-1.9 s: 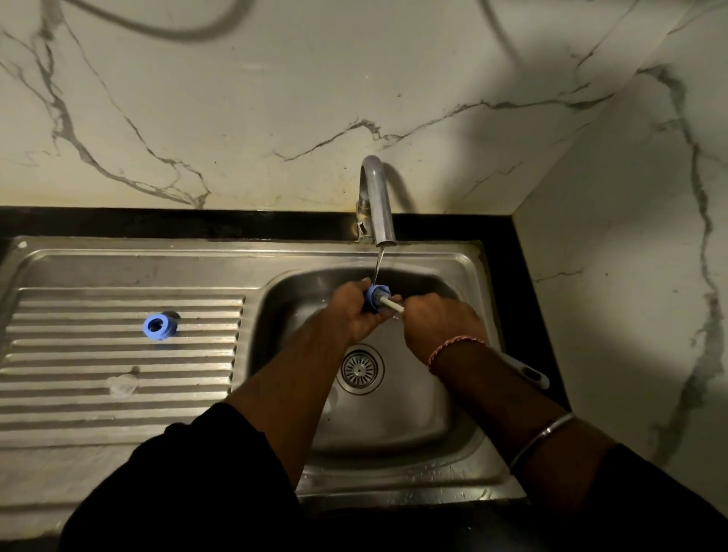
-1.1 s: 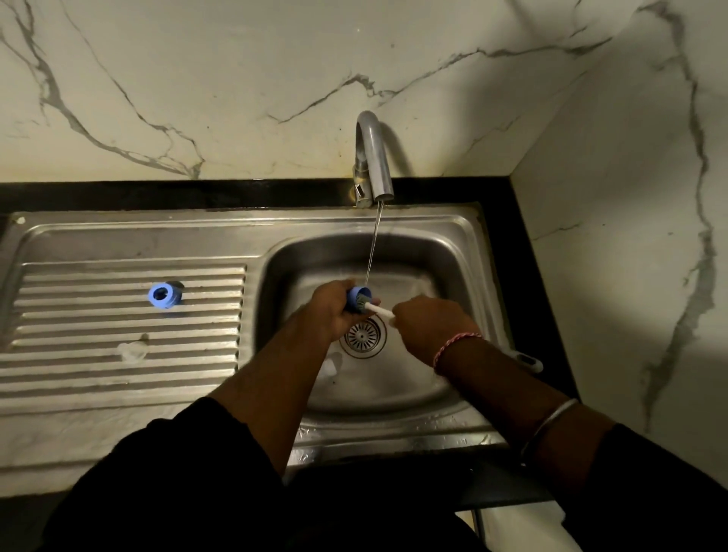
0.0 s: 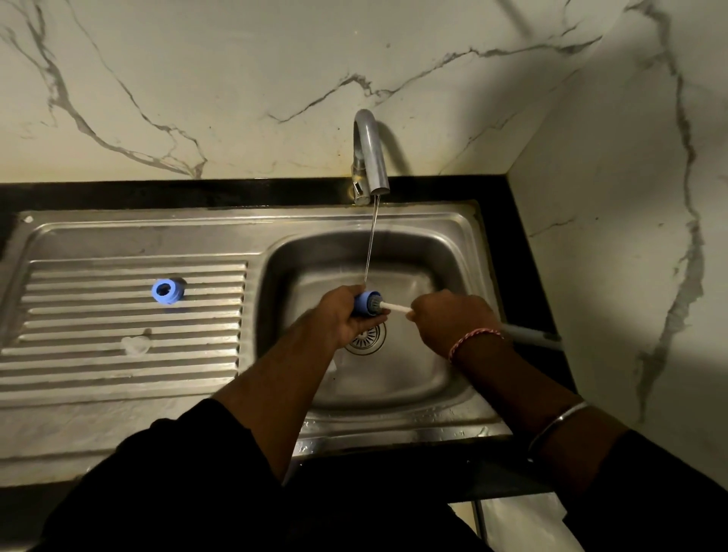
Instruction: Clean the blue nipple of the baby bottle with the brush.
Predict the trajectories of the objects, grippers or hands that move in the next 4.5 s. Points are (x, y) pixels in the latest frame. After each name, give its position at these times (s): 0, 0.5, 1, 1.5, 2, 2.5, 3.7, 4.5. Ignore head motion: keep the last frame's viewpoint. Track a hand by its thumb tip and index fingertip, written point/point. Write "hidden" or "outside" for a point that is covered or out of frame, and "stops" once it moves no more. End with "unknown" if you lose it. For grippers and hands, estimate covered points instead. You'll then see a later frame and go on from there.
blue bottle cap: (366, 303) (362, 290) (359, 292) (359, 288) (363, 296) (351, 285) (359, 289) (358, 281)
grey and white bottle brush: (404, 310) (387, 306) (398, 300) (385, 298) (391, 299) (381, 303) (388, 298) (387, 294)
left hand: (367, 288)/(367, 299) (356, 279)/(361, 286) (359, 273)/(358, 287) (357, 273)/(359, 285) (360, 278)/(361, 290) (352, 262)/(364, 278) (360, 273)/(358, 280) (355, 267)/(364, 277)
right hand: (407, 306)/(419, 312) (389, 310)/(400, 328) (404, 296)/(416, 304) (393, 295)/(404, 302) (398, 294)/(408, 300) (384, 303)/(395, 316) (396, 296)/(409, 304) (389, 293)/(401, 302)

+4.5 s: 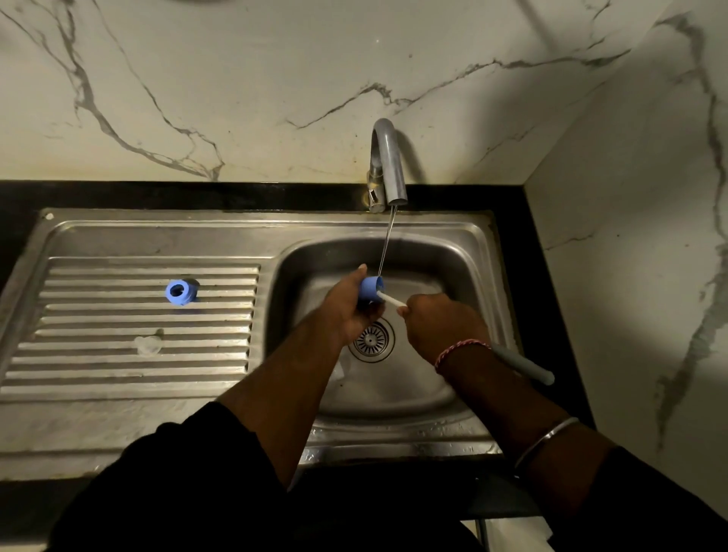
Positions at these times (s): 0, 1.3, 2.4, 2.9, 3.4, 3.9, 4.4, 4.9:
blue bottle cap: (370, 289) (373, 264) (381, 266) (389, 270) (388, 265) (367, 285) (373, 301) (362, 313)
grey and white bottle brush: (399, 304) (418, 301) (420, 284) (408, 281) (414, 269) (400, 297) (397, 306) (407, 322)
left hand: (367, 275)/(376, 285) (384, 258)/(370, 259) (373, 254)/(386, 265) (380, 254)/(390, 261) (376, 252)/(385, 261) (364, 270)/(370, 279) (370, 281)/(375, 293) (360, 300)/(363, 303)
right hand: (402, 303)/(414, 313) (426, 304)/(414, 321) (424, 288)/(420, 302) (417, 279)/(417, 288) (420, 266)/(424, 273) (404, 293)/(411, 302) (404, 304)/(413, 313) (409, 327)/(412, 340)

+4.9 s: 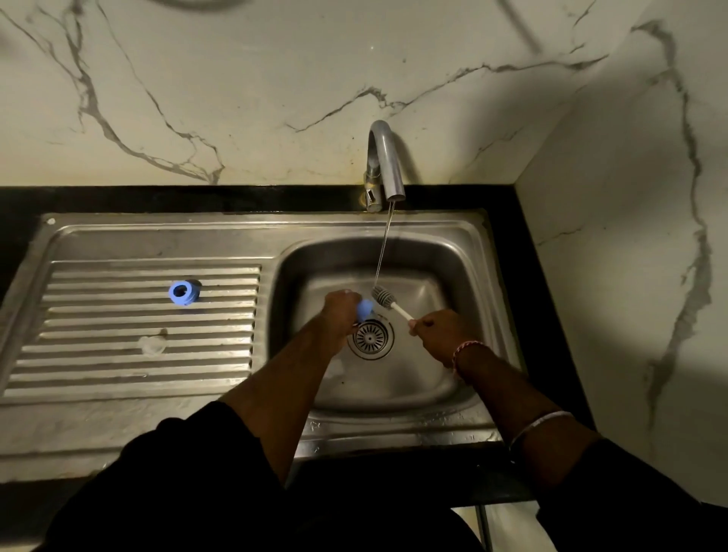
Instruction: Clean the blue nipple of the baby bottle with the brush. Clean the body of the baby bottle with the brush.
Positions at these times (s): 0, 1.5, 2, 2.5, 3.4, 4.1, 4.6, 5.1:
blue bottle cap: (363, 308) (361, 238) (350, 216) (334, 311) (193, 310) (192, 316) stops
grey and white bottle brush: (407, 316) (423, 321) (420, 326) (400, 325) (246, 310) (273, 295) (365, 341) (373, 359)
left hand: (361, 297)/(364, 299) (358, 247)/(365, 246) (348, 200)/(353, 200) (341, 315)/(326, 303) (192, 320)/(187, 300) (230, 298)/(219, 278) (328, 336)/(320, 321) (341, 376)/(336, 353)
right hand: (409, 321)/(412, 334) (426, 325)/(436, 335) (422, 328)/(433, 337) (399, 327)/(411, 340) (248, 312)/(269, 321) (278, 298)/(296, 315) (363, 345)/(376, 349) (375, 363)/(386, 366)

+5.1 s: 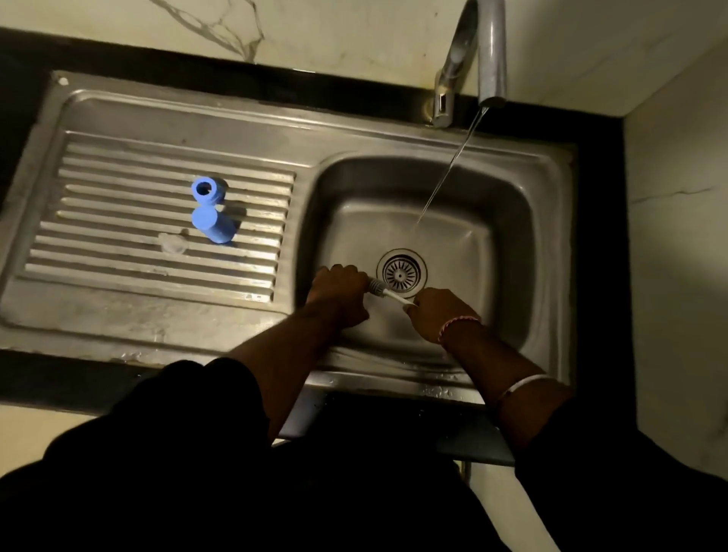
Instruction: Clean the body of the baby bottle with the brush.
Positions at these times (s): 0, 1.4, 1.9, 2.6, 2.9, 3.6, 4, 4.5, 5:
grey and white bottle brush: (403, 299) (511, 217) (504, 218) (500, 209) (483, 190) (451, 198) (451, 196) (466, 194) (460, 188)
clear baby bottle body: hidden (439, 190) (434, 198) (430, 197) (430, 197) (426, 195) (423, 196) (421, 191) (436, 188)
left hand: (365, 310)/(363, 286) (442, 216)/(428, 177) (438, 223)/(428, 186) (427, 214)/(428, 178) (426, 209)/(433, 176) (431, 210)/(427, 179) (409, 180)/(415, 188) (417, 166)/(425, 181) (421, 161)/(433, 174)
right hand: (404, 304)/(415, 309) (512, 222)/(518, 242) (505, 221)/(512, 240) (500, 208)/(510, 221) (501, 179)/(505, 174) (463, 202)/(470, 208) (463, 198)/(468, 196) (481, 195)/(482, 194) (473, 195)/(469, 199)

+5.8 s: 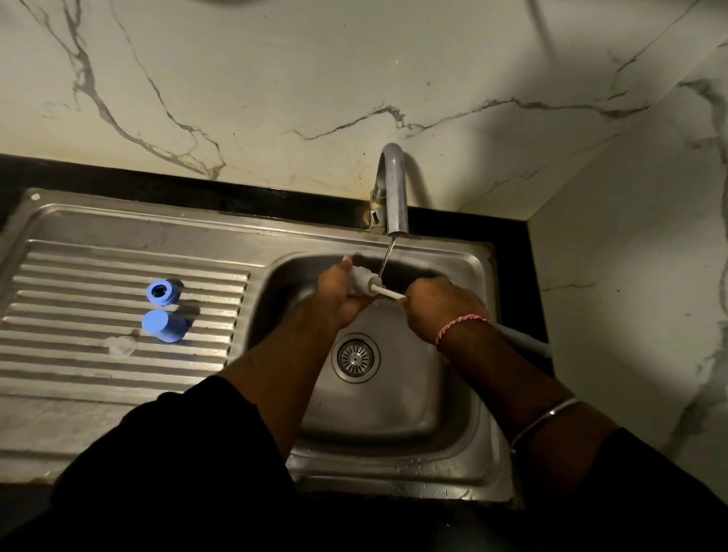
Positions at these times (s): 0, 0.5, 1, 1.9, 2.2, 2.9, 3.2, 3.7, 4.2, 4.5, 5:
grey and white bottle brush: (398, 297) (388, 306) (398, 285) (486, 342) (392, 293) (387, 294) (382, 295) (396, 283) (397, 286) (397, 283) (397, 294)
clear baby bottle body: (363, 281) (370, 291) (381, 279) (374, 285) (372, 282) (372, 278) (368, 278) (370, 270) (369, 277) (377, 277) (362, 278)
right hand: (409, 291)/(408, 294) (400, 307)/(401, 312) (409, 288)/(410, 289) (400, 291)/(397, 296) (402, 299)/(401, 300) (403, 296)/(398, 296) (400, 303)/(397, 304) (407, 291)/(408, 292) stops

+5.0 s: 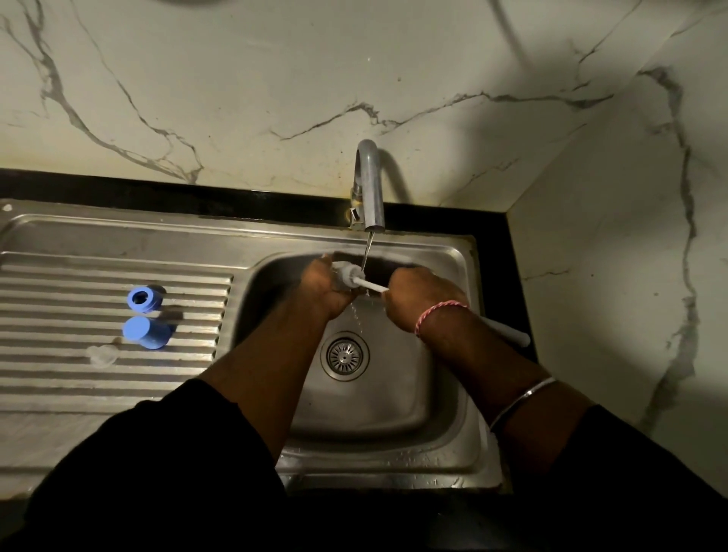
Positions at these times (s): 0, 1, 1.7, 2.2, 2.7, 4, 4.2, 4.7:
grey and white bottle brush: (379, 289) (371, 329) (358, 341) (364, 329) (364, 344) (375, 335) (358, 347) (357, 341)
clear baby bottle body: (346, 275) (345, 314) (347, 322) (343, 318) (336, 321) (332, 318) (327, 318) (337, 321)
left hand: (338, 256)/(357, 265) (339, 294)/(345, 307) (332, 291)/(344, 305) (325, 297)/(342, 306) (333, 293)/(340, 305) (327, 299)/(335, 306) (324, 296)/(325, 304) (327, 297)/(334, 307)
right hand: (391, 284)/(391, 281) (369, 337)/(377, 340) (367, 346)/(371, 350) (371, 337)/(371, 336) (364, 348)/(374, 356) (374, 338)/(386, 345) (366, 345)/(378, 351) (363, 346)/(373, 351)

